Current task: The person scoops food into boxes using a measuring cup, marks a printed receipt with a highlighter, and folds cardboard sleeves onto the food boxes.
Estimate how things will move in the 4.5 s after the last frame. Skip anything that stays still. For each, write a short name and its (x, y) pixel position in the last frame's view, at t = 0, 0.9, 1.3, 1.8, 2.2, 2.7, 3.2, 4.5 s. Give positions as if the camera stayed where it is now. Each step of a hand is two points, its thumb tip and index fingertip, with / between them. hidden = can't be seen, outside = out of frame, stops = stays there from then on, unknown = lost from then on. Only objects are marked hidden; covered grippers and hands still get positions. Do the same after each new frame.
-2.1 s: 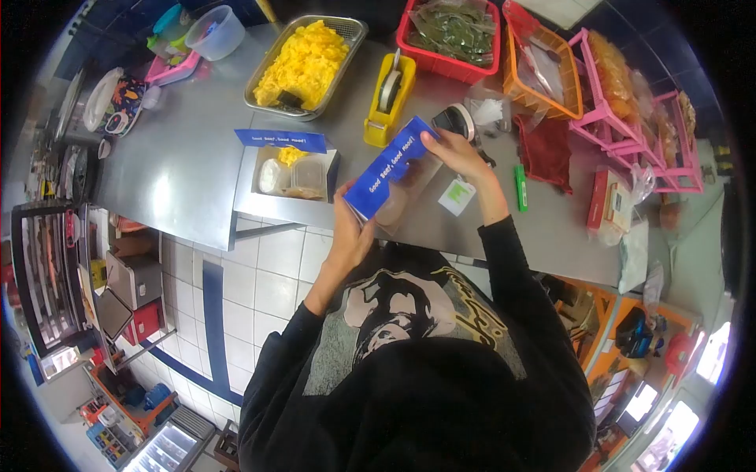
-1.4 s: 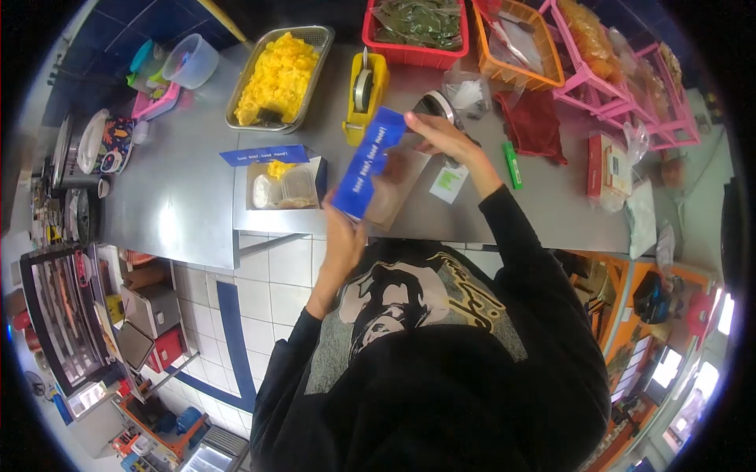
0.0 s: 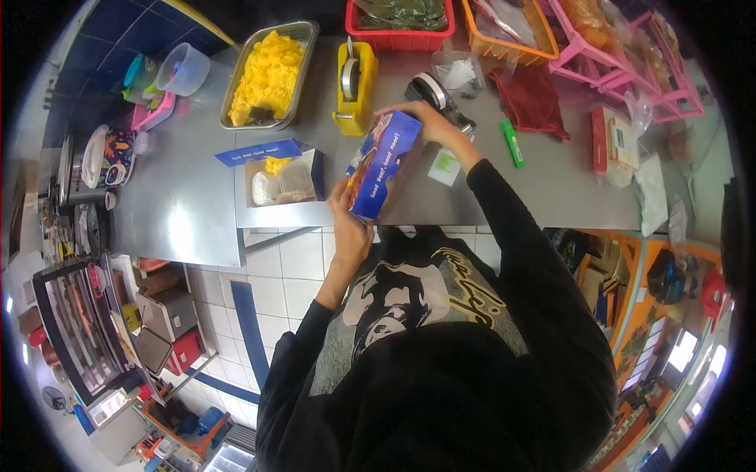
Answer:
blue printed cardboard food box: (380, 166) (384, 168) (381, 172) (383, 173) (387, 164) (410, 178) (414, 231) (421, 187)
left hand: (367, 209)/(347, 185) (366, 210)/(351, 187) (364, 221)/(363, 196) (385, 232)/(378, 188) (397, 213)/(400, 176) (436, 198)/(436, 164) (406, 217)/(387, 201) (411, 192)/(418, 166)
right hand: (397, 133)/(378, 114) (399, 142)/(388, 119) (430, 136)/(427, 132) (415, 152)/(418, 145) (412, 161)/(425, 147) (445, 210)/(470, 215) (435, 224)/(460, 210) (475, 139)/(476, 144)

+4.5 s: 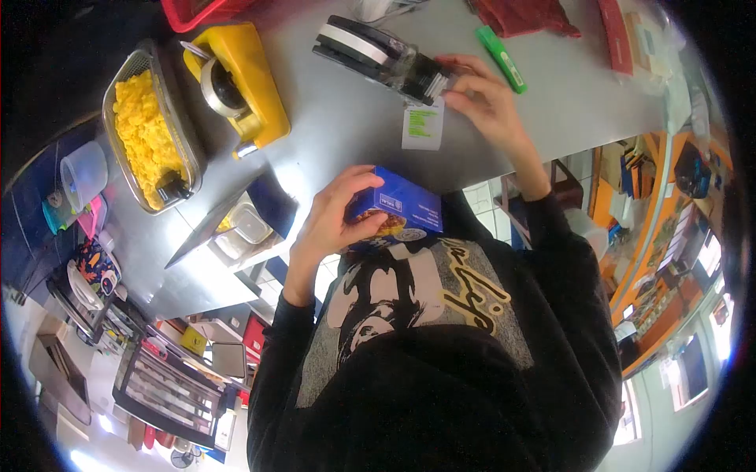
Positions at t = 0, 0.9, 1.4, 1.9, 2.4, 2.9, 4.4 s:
blue printed cardboard food box: (393, 208) (420, 221) (419, 228) (398, 213) (381, 203) (375, 201) (375, 198)
left hand: (382, 217)/(378, 178) (409, 234)/(406, 195) (424, 250)/(405, 197) (386, 229)/(363, 189) (378, 222)/(361, 187) (370, 221)/(359, 185) (370, 216)/(366, 193)
right hand: (450, 96)/(453, 100) (430, 192)/(428, 168) (418, 208)/(382, 184) (418, 198)/(416, 167) (383, 212)/(383, 178) (382, 213)/(377, 179) (386, 212)/(383, 191)

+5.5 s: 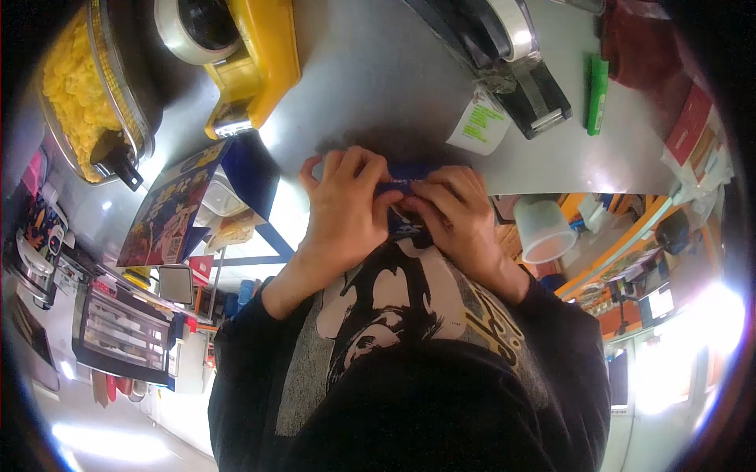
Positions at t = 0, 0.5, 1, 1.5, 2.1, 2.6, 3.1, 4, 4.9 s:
blue printed cardboard food box: (402, 191) (400, 193) (380, 169) stops
blue printed cardboard food box: (208, 201) (208, 201) (208, 201) (170, 201) (168, 198) (196, 207) (207, 194) (211, 195) (215, 193)
left hand: (387, 194)/(383, 181) (389, 187)/(379, 176) (180, 244)/(150, 264) (129, 223)/(97, 263) (101, 239)/(73, 240) (148, 255)/(121, 260) (139, 246)/(117, 256) (167, 229)/(153, 244) (178, 237)/(161, 246)
right hand: (415, 201)/(417, 181) (414, 195)/(422, 187) (260, 245)/(246, 240) (158, 213)/(181, 214) (197, 216)/(161, 198) (251, 246)/(216, 238) (214, 196)/(221, 185) (240, 275)/(259, 212) (237, 254)/(260, 204)

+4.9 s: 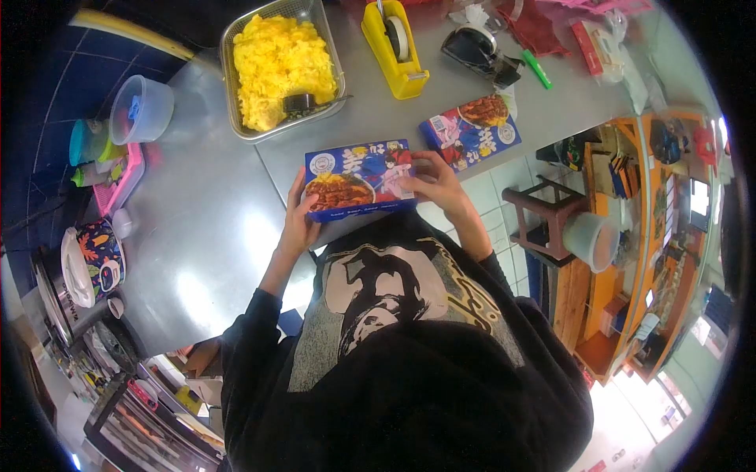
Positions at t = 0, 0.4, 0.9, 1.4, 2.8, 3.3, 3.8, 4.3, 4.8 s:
blue printed cardboard food box: (359, 179) (360, 178) (360, 179) (367, 173) (358, 171) (368, 203) (364, 212) (363, 211) (364, 206)
left hand: (322, 207)/(317, 190) (324, 208)/(323, 189) (329, 208)/(319, 194) (335, 206)/(321, 195) (363, 192)/(336, 162) (375, 185)/(372, 157) (354, 219)/(345, 188) (357, 213)/(346, 182) (352, 208)/(344, 185)
right hand: (400, 182)/(411, 155) (405, 178)/(407, 151) (402, 174)/(405, 153) (416, 159)/(416, 147) (383, 193)/(406, 171) (387, 197)/(385, 172) (375, 208)/(374, 181) (371, 206)/(366, 177) (369, 200)/(365, 180)

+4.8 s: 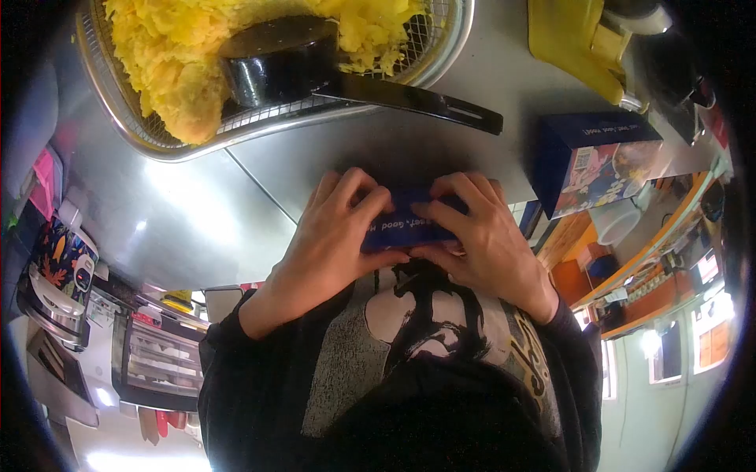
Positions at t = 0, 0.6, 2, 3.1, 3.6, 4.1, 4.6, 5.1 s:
left hand: (395, 254)/(385, 204) (396, 249)/(384, 206) (396, 230)/(381, 202) (400, 235)/(387, 205) (400, 237)/(385, 205) (404, 255)/(389, 230) (404, 252)/(392, 224) (406, 238)/(387, 204)
right hand: (426, 251)/(426, 210) (420, 240)/(418, 207) (421, 233)/(418, 198) (424, 234)/(418, 204) (429, 237)/(422, 202) (413, 195)/(412, 183) (408, 192)/(407, 184) (410, 186)/(407, 177)

